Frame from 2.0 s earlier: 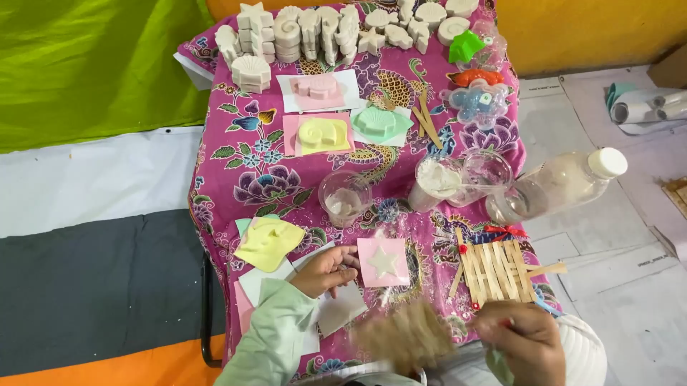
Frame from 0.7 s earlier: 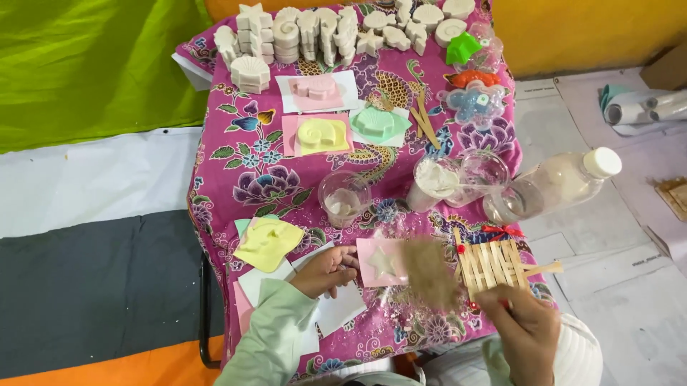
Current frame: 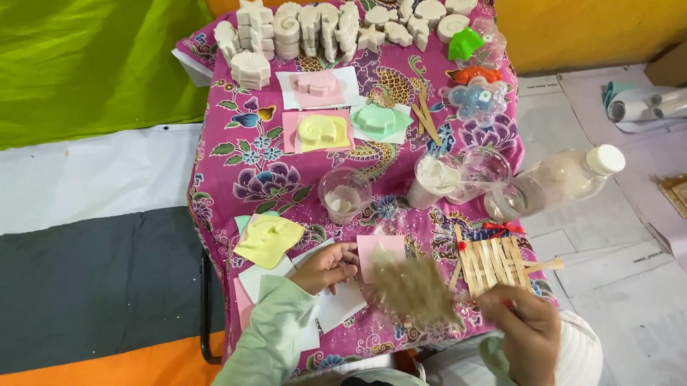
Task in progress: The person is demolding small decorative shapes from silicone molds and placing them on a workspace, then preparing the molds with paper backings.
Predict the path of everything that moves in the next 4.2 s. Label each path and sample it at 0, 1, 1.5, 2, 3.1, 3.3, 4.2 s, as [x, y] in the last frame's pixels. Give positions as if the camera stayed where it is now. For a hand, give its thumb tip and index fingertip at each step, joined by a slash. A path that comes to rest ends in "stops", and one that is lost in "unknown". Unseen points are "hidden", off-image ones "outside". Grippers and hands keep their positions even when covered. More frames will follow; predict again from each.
woven bamboo hand fan: [414, 292] [418, 337] [411, 319] [415, 274] [415, 281] [436, 264] [431, 367]
right hand: [489, 306]/[483, 297] [511, 314]/[504, 324] [501, 308]/[494, 309] [501, 294]/[497, 287] [502, 310]/[498, 307] [488, 296]/[487, 295] [494, 349]/[490, 350]

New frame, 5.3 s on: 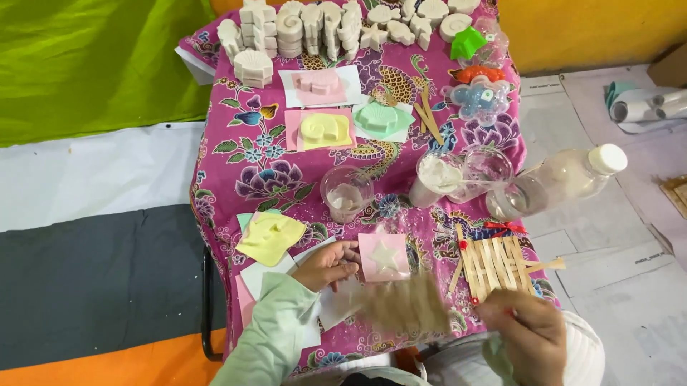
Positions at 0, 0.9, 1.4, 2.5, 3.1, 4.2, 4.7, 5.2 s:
woven bamboo hand fan: [403, 306] [416, 266] [436, 259] [415, 343] [413, 289] [437, 261] [443, 266] [461, 255]
right hand: [490, 318]/[480, 313] [490, 302]/[485, 302] [490, 298]/[488, 301] [513, 329]/[501, 333] [510, 297]/[499, 300] [514, 295]/[507, 297] [513, 288]/[505, 291] [513, 276]/[511, 286]

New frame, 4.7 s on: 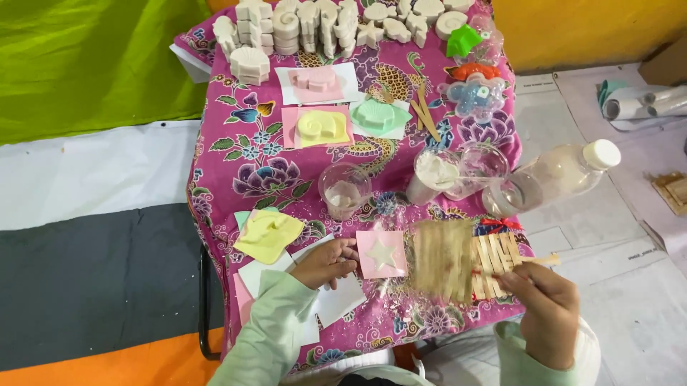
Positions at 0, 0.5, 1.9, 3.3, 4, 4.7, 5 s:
woven bamboo hand fan: [442, 261] [460, 249] [498, 334] [470, 253] [438, 271] [517, 313] [448, 273]
right hand: [511, 280]/[503, 283] [511, 268]/[510, 279] [553, 284]/[541, 281] [518, 269]/[514, 277] [529, 270]/[518, 268] [556, 282]/[561, 297] [531, 273]/[523, 267]

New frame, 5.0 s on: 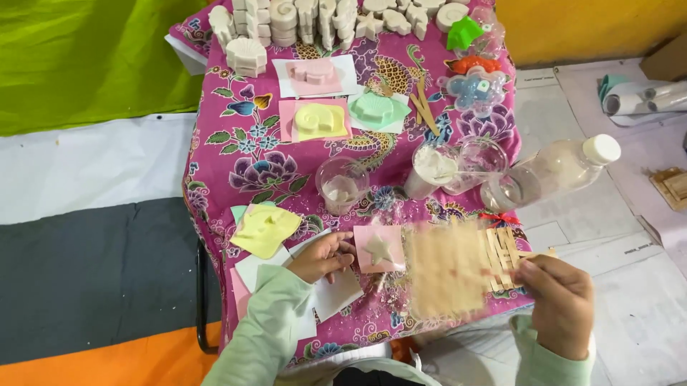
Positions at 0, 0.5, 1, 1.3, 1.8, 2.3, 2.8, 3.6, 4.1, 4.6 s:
woven bamboo hand fan: [447, 269] [462, 303] [467, 297] [432, 261] [430, 280] [422, 353] [424, 353] [436, 341] [439, 347] [440, 353]
right hand: [530, 269]/[521, 263] [535, 275]/[523, 271] [539, 274]/[527, 270] [522, 273]/[511, 269] [529, 279]/[518, 278] [497, 318]/[494, 321] [490, 327]/[493, 334] [512, 326]/[505, 324] [507, 326]/[499, 322] [517, 316]/[509, 315]

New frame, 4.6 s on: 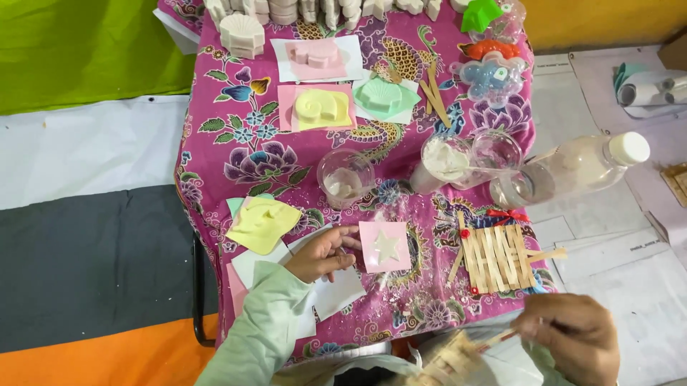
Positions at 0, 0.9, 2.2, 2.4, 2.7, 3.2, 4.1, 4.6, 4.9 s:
woven bamboo hand fan: [442, 365] [455, 235] [484, 250] [427, 270] [480, 249] [438, 253] [471, 256] [469, 253] outside
white paper sheet: [332, 280] [332, 280] [332, 280] [332, 280] [322, 275] [318, 275] [260, 263] [237, 262] [240, 261]
left hand: [352, 259]/[359, 228] [348, 252]/[347, 235] [329, 321]/[327, 304] [333, 326]/[333, 304] [344, 329]/[344, 305] [334, 318]/[338, 306] [249, 293]/[227, 281] [228, 294]/[201, 281] [229, 293]/[204, 279]
right hand: [527, 330]/[518, 329] [512, 292]/[513, 290] [522, 277]/[531, 287] [525, 286]/[526, 295] [532, 272]/[542, 279] [527, 275]/[531, 282] [511, 319]/[513, 327] [501, 314]/[501, 314] [485, 342]/[491, 342]

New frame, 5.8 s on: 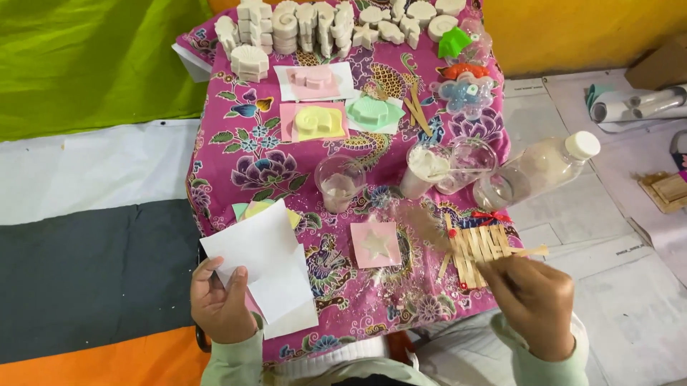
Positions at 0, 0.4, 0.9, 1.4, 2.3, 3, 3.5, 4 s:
woven bamboo hand fan: [425, 228] [390, 352] [393, 309] [398, 306] [411, 251] [406, 351] [397, 350] [402, 338]
right hand: [482, 269]/[487, 273] [474, 288]/[477, 289] [459, 313]/[464, 316] [458, 315]/[472, 319] [488, 281]/[495, 287] [479, 314]/[478, 309] [474, 318]/[475, 319] [469, 324]/[466, 322]

